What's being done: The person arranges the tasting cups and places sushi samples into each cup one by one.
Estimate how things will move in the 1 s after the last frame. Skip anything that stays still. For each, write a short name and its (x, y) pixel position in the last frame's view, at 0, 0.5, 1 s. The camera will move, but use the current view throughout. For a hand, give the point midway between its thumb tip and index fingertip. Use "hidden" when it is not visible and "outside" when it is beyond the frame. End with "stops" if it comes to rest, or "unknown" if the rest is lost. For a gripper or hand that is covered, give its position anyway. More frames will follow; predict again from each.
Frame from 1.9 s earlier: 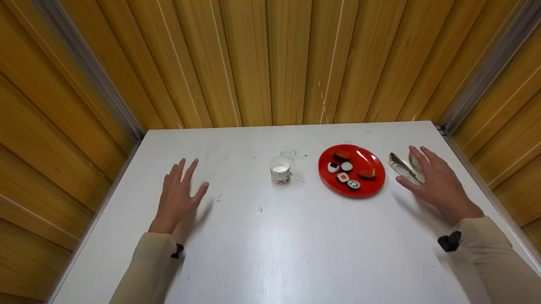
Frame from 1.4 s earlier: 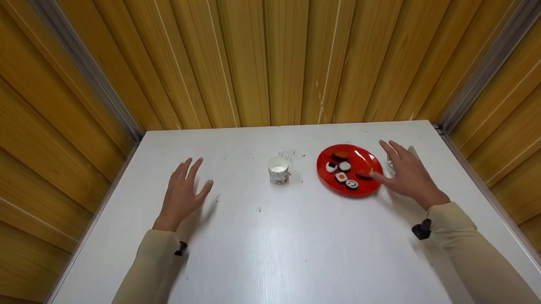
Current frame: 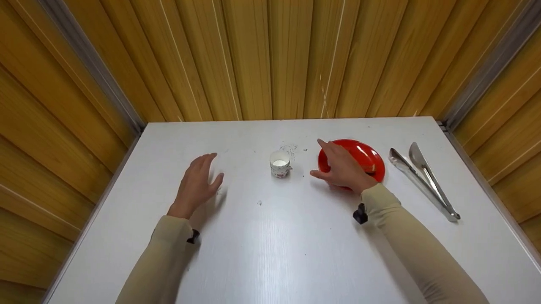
right hand: (320, 161) (303, 163) (291, 166)

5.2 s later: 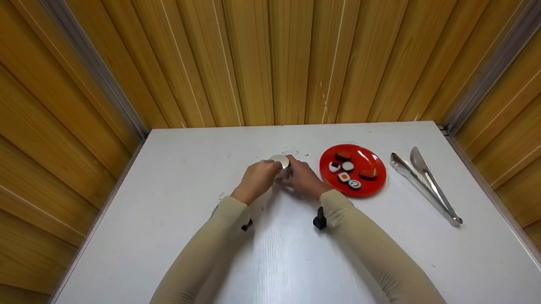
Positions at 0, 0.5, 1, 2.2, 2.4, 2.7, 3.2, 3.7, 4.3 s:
patterned white paper cup: (280, 164) (280, 163) (277, 157) (237, 157) (229, 157) (220, 159) (213, 163) stops
left hand: (283, 173) (282, 172) (280, 167) (241, 167) (234, 167) (226, 169) (218, 172) (217, 175) (218, 177)

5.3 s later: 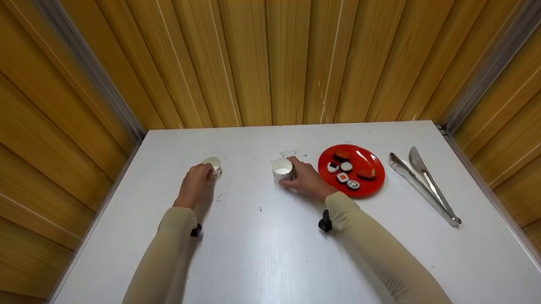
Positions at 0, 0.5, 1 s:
left hand: (215, 177) (220, 171) (232, 167)

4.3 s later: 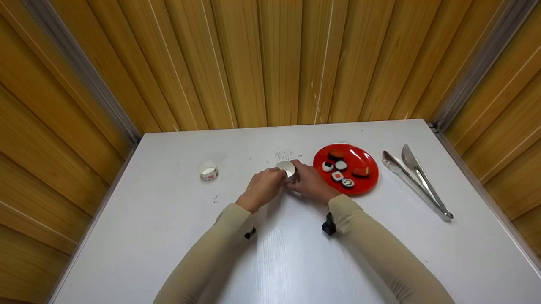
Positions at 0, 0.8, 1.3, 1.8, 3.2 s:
patterned white paper cup: (286, 171) (285, 168) (280, 154) (267, 155) (248, 166)
left hand: (288, 182) (288, 179) (284, 167) (272, 167) (252, 174)

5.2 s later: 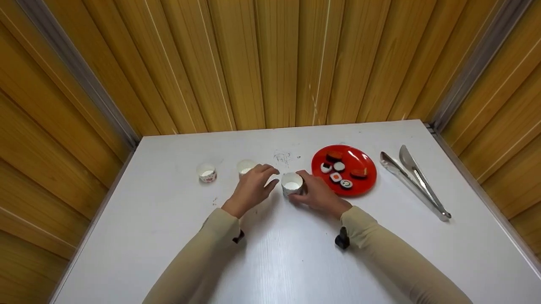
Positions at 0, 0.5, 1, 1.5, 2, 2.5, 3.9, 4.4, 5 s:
patterned white paper cup: (292, 182) (293, 183) (294, 185) (294, 185) (294, 186) (294, 186) (282, 159) stops
left hand: (283, 180) (292, 191) (295, 197) (294, 198) (294, 197) (294, 197) (286, 170) stops

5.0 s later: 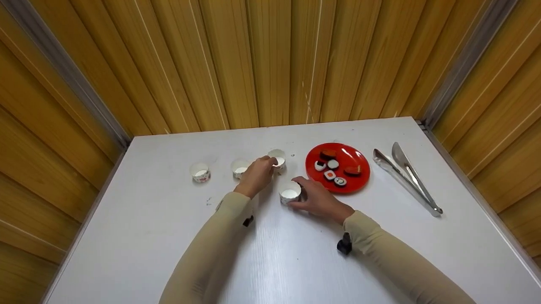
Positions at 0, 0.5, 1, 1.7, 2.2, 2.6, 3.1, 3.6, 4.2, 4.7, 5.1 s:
patterned white paper cup: (290, 190) (289, 190) (290, 190) (290, 190) (291, 190) (291, 190) (290, 190) (291, 190) (290, 190) (289, 186) (284, 178)
left hand: (280, 169) (278, 170) (279, 168) (286, 166) (295, 180) (295, 195) (292, 202) (291, 204) (291, 203) (291, 199) (285, 192)

